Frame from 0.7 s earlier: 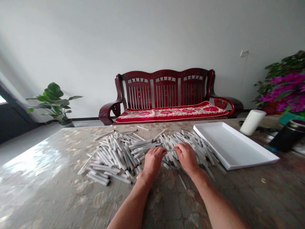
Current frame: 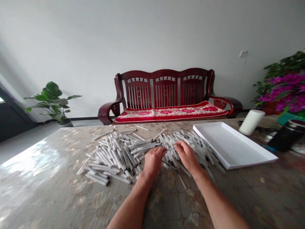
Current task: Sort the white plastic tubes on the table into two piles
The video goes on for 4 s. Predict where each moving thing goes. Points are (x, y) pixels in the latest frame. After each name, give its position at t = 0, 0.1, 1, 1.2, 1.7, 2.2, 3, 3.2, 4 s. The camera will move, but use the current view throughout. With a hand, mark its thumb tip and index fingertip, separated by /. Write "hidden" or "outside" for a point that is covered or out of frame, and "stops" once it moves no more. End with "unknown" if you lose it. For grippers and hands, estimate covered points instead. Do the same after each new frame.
white plastic pen tube: (170, 149) (170, 150) (169, 149) (169, 148) (170, 150) (169, 148) (157, 144) (159, 145) (157, 147)
left hand: (165, 151)/(166, 151) (166, 151)/(167, 151) (164, 151)/(166, 151) (164, 151)/(166, 151) (165, 152)/(167, 152) (163, 151)/(165, 151) (154, 147)/(159, 143) (158, 148)/(162, 145) (157, 142)/(155, 145)
right hand: (176, 145)/(174, 147) (176, 145)/(176, 150) (175, 147)/(173, 148) (175, 145)/(174, 148) (174, 147)/(174, 149) (177, 148)/(174, 145) (188, 141)/(186, 138) (179, 146)/(175, 142) (166, 153)/(165, 156)

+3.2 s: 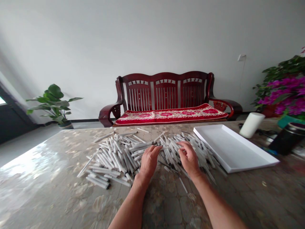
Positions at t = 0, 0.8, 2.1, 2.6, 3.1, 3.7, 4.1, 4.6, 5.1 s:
left hand: (159, 151)/(163, 148) (158, 145)/(156, 148) (164, 148)/(164, 144) (148, 152)/(149, 149) (164, 152)/(163, 152) (165, 153)/(165, 153) (165, 153)/(165, 153) (165, 153)/(165, 153) (162, 153)/(165, 153)
right hand: (180, 149)/(176, 144) (167, 155)/(166, 159) (175, 153)/(171, 147) (170, 159)/(165, 158) (175, 148)/(175, 155) (175, 148)/(175, 155) (175, 148)/(174, 154) (174, 150)/(172, 149) (177, 148)/(174, 148)

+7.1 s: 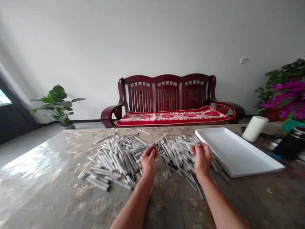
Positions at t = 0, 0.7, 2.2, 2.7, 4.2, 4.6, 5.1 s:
white plastic pen tube: hidden hidden (159, 151) (160, 152) (169, 152) stops
left hand: (156, 149)/(155, 147) (156, 156)/(158, 154) (162, 147)/(161, 149) (158, 146)/(157, 151) (165, 149)/(165, 150) stops
right hand: (197, 144)/(197, 143) (178, 153)/(178, 156) (175, 154)/(172, 157) (174, 157)/(172, 155) (180, 147)/(177, 155) (176, 152)/(175, 158) (175, 154)/(173, 154)

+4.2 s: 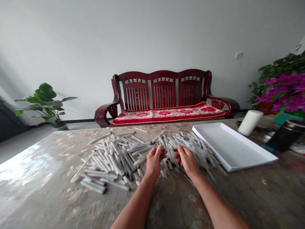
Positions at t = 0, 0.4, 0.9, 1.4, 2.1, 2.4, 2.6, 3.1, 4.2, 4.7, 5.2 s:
white plastic pen tube: (167, 150) (167, 150) (166, 150) (167, 149) (166, 150) (160, 151) (161, 150) (153, 145) hidden hidden hidden
left hand: (162, 147)/(163, 148) (163, 147)/(162, 148) (162, 147)/(162, 148) (162, 147)/(162, 149) (162, 147)/(161, 150) (157, 146)/(157, 151) (159, 146)/(158, 152) (158, 147)/(157, 153) (163, 153)/(162, 153) (164, 153)/(164, 153) (165, 153)/(164, 154)
right hand: (177, 145)/(174, 152) (174, 149)/(173, 155) (173, 152)/(171, 151) (174, 149)/(172, 148) (173, 151)/(170, 151) (176, 151)/(173, 149) (172, 153)/(170, 150) (189, 144)/(188, 145) (176, 147)/(175, 153) (174, 149)/(171, 149) (174, 149)/(172, 149)

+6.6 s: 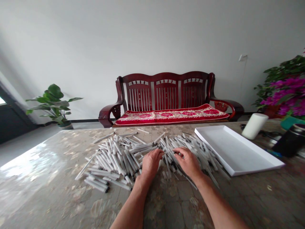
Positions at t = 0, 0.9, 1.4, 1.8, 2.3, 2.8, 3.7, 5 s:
white plastic pen tube: (168, 152) (164, 154) (161, 151) (156, 150) (151, 149) hidden hidden hidden
white plastic pen tube: hidden hidden hidden hidden hidden hidden (173, 154) (145, 141)
thin dark pen refills: hidden (184, 143) (172, 154) (169, 158) hidden hidden (176, 157) (181, 144)
left hand: (160, 153)/(163, 155) (165, 156)/(167, 155) (159, 146)/(156, 145) (156, 145)/(152, 148) (149, 150)/(151, 148) (152, 154)/(153, 154) (170, 158)/(173, 156) (147, 144)/(148, 144)
right hand: (176, 154)/(173, 152) (196, 144)/(195, 145) (174, 151)/(171, 158) (170, 157)/(169, 162) (157, 172)/(156, 164) (167, 163)/(164, 162) (180, 148)/(175, 150) (194, 144)/(191, 145)

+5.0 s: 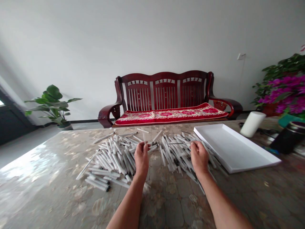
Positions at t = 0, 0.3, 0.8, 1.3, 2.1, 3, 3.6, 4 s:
white plastic pen tube: (145, 140) (159, 149) (157, 152) (154, 147) hidden hidden hidden hidden
thin dark pen refills: (180, 143) (171, 156) stops
left hand: (147, 144)/(147, 143) (158, 143)/(155, 146) (158, 145)/(154, 147) (156, 151)/(158, 148) (163, 153)/(165, 152) stops
right hand: (193, 142)/(190, 143) (176, 149)/(172, 151) (174, 152)/(173, 152) (164, 162)/(161, 153) (178, 147)/(177, 151) (176, 149)/(175, 153) (175, 149)/(174, 149) (175, 149)/(174, 150)

